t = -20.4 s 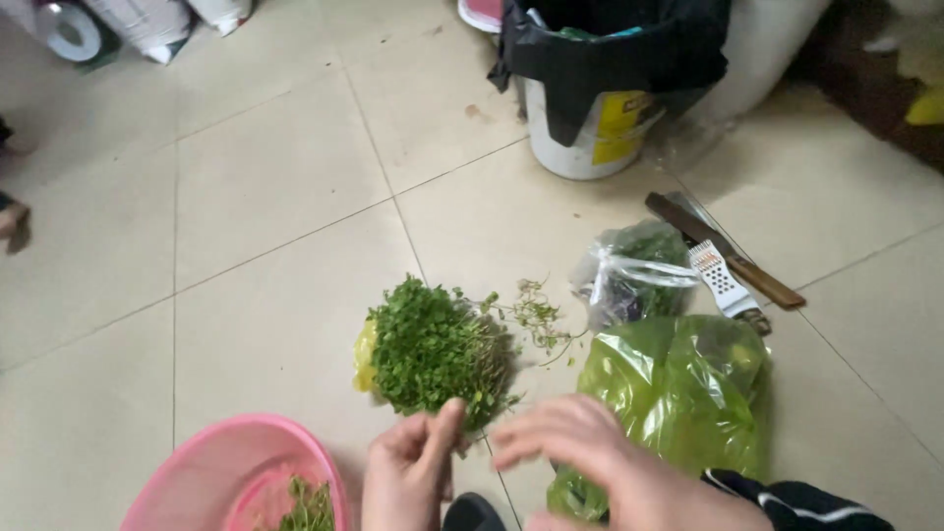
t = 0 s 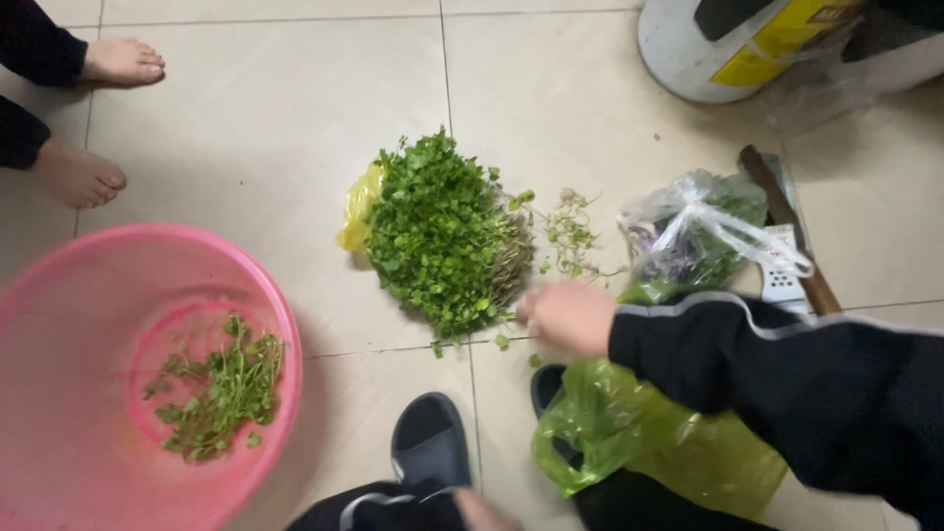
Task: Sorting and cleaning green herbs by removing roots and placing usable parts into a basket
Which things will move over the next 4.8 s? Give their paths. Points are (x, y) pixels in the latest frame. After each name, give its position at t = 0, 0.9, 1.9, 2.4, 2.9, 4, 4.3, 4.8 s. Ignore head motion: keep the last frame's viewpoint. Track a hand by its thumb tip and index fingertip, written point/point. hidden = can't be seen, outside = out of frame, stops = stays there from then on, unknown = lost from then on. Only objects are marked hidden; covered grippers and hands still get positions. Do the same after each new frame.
small bunch of green herb sprigs: hidden (497, 304) (502, 293) (512, 360) (470, 360) (469, 349) (465, 350) (461, 350)
right hand: (527, 347)/(532, 342) (523, 318)/(520, 316) (576, 252)/(567, 265) (564, 277)/(552, 287) (557, 304)/(550, 267) (523, 339)/(524, 332) (525, 339)/(529, 334) (590, 265)/(596, 265)

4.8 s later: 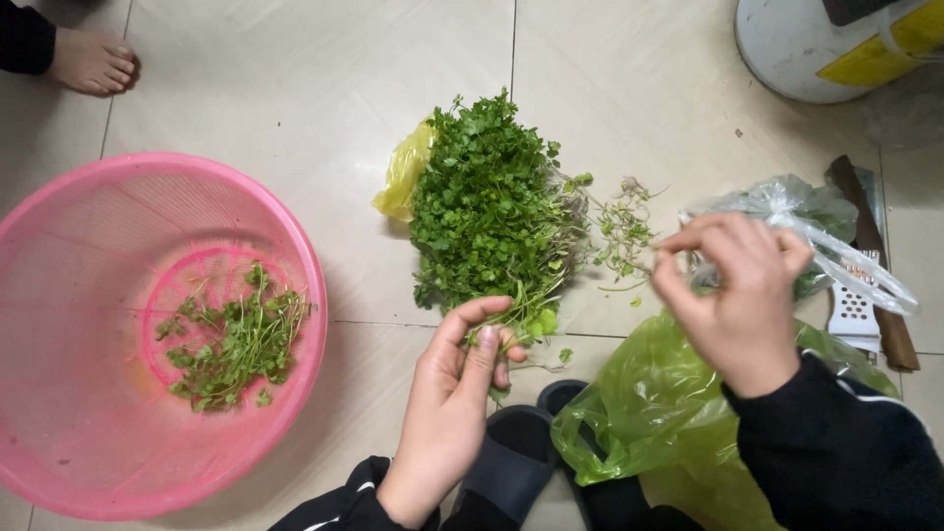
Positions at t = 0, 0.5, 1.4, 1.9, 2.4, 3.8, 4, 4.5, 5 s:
small bunch of green herb sprigs: (504, 327) (497, 321) (495, 324) (498, 326) (462, 320) (193, 301) (231, 317) hidden hidden
left hand: (494, 333)/(509, 305) (479, 332)/(496, 302) (494, 326)/(514, 296) (490, 323)/(512, 317) (440, 321)/(457, 307) (202, 309)/(201, 290) (306, 342)/(266, 285) (491, 326)/(513, 314) (480, 285)/(499, 275)
right hand: (659, 256)/(664, 256) (581, 312)/(578, 279) (544, 319)/(549, 310) (552, 311)/(548, 308) (637, 253)/(688, 207) (559, 303)/(558, 311) (556, 300)/(557, 308) (559, 357)/(561, 351) (540, 364)/(547, 346)

